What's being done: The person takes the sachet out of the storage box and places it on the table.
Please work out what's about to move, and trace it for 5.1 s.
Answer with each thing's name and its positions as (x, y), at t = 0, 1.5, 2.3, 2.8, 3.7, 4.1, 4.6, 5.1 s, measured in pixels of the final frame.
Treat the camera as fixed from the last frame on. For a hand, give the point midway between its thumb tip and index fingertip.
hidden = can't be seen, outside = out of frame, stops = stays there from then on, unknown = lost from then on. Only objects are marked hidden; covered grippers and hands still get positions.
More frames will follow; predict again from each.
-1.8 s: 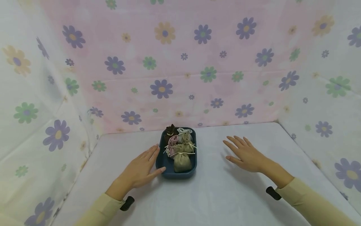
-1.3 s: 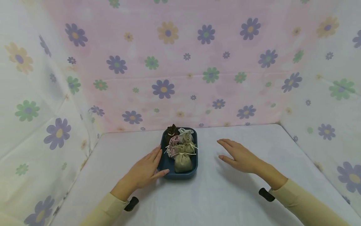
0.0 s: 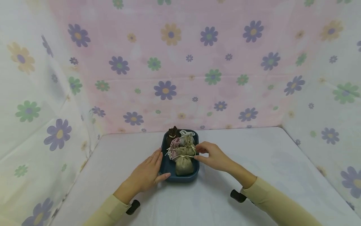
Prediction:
beige drawstring sachet: (184, 164) (184, 166) (185, 161) (193, 151) (216, 137) (221, 133) (225, 132) (228, 137)
right hand: (191, 153) (180, 159) (182, 156) (190, 146) (212, 131) (219, 128) (223, 127) (225, 131)

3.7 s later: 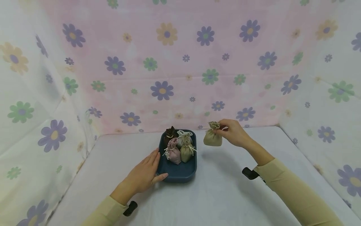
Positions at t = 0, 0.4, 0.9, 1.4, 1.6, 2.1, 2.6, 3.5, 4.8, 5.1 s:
beige drawstring sachet: (213, 137) (219, 133) (223, 132) (226, 136) stops
right hand: (210, 131) (216, 128) (220, 127) (223, 131) (223, 130) (228, 131) (229, 134) (216, 141) (193, 144) (189, 144)

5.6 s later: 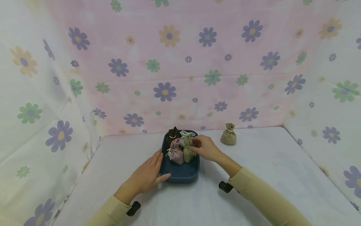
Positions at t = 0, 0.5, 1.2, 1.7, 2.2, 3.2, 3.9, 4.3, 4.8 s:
beige drawstring sachet: (189, 153) (189, 153) (189, 153) (189, 153) (191, 151) (209, 141) (211, 134) stops
right hand: (187, 145) (185, 146) (184, 147) (186, 146) (189, 144) (206, 132) (208, 126) stops

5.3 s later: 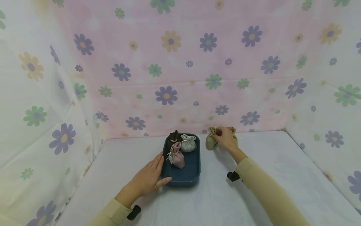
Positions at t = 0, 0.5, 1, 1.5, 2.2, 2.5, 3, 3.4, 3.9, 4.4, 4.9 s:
right hand: (210, 133) (211, 133) (212, 136) (207, 141) (193, 146) (188, 146) (179, 150) (175, 150) (172, 154) stops

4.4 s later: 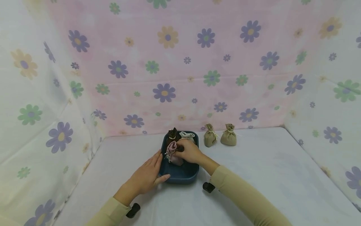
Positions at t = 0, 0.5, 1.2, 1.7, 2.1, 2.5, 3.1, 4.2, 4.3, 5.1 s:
pink drawstring sachet: (175, 156) (175, 156) (181, 155) (200, 149) (222, 148) (240, 147) (244, 146) stops
right hand: (170, 152) (171, 151) (177, 149) (197, 143) (219, 141) (238, 140) (243, 140) (246, 145) (245, 145) (218, 144)

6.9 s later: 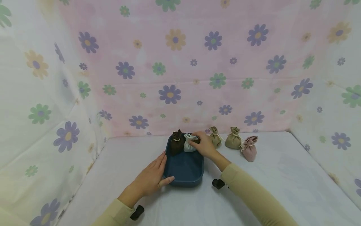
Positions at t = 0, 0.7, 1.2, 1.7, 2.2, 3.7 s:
pale silver drawstring sachet: (190, 144) (191, 146) (192, 145) (195, 142) (207, 142) (228, 149)
right hand: (186, 138) (188, 142) (189, 139) (193, 135) (204, 134) (227, 139)

